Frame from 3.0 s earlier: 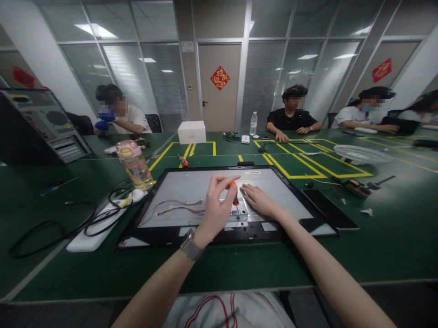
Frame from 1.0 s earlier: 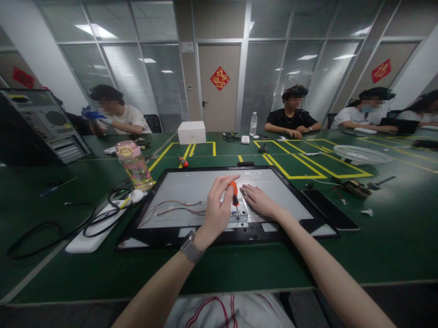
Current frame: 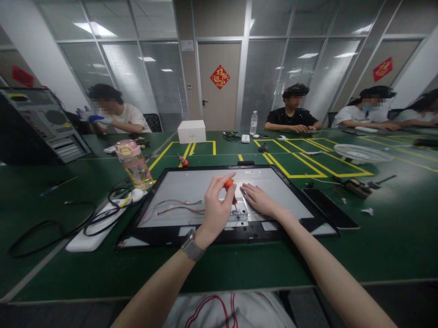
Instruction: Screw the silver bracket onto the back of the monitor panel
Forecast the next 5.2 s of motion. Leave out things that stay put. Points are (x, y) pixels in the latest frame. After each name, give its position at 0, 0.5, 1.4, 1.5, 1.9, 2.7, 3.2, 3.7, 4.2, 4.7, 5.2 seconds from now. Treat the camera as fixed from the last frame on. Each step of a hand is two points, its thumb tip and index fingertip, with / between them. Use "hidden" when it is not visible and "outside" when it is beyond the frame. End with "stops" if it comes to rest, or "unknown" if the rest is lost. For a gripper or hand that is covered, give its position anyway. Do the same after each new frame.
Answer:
left hand: (233, 185)/(236, 175) (231, 185)/(238, 174) (238, 188)/(242, 178) (237, 187)/(240, 178) (235, 187)/(240, 179) (229, 183)/(236, 174) (232, 184)/(240, 176) (233, 185)/(238, 178) (228, 184)/(237, 175) (233, 189)/(236, 177) (228, 194)/(228, 178)

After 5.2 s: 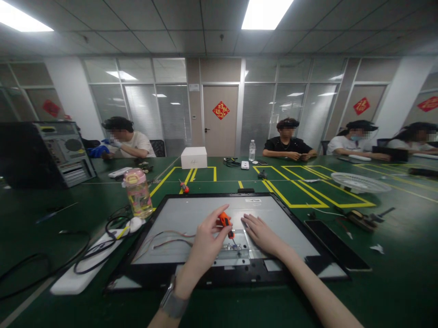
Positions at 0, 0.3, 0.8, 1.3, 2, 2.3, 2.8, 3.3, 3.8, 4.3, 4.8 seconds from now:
orange and black screwdriver: (229, 231) (229, 231) (229, 230) (220, 225) (210, 228) (212, 229) (211, 228) (213, 229) (215, 232) (213, 230) (209, 232)
left hand: (229, 225)/(229, 208) (229, 227)/(225, 215) (225, 225)/(227, 209) (217, 217)/(214, 203) (212, 218)/(208, 206) (213, 219)/(210, 207) (212, 219)/(209, 208) (215, 220)/(212, 209) (220, 226)/(218, 214) (213, 220)/(214, 211) (203, 215)/(211, 215)

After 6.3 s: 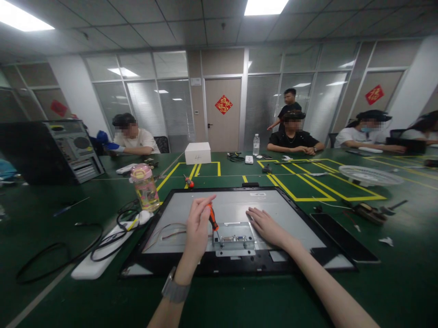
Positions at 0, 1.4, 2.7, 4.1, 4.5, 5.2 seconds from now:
left hand: (209, 205)/(216, 198) (210, 207)/(217, 202) (214, 207)/(220, 203) (211, 205)/(217, 203) (214, 211)/(219, 211) (213, 208)/(220, 205)

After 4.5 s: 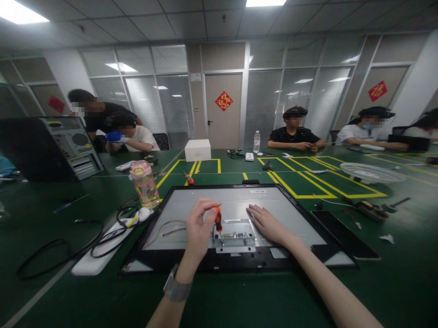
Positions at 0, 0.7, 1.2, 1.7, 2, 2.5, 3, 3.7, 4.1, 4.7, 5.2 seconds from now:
left hand: (215, 208)/(220, 209) (214, 205)/(220, 202) stops

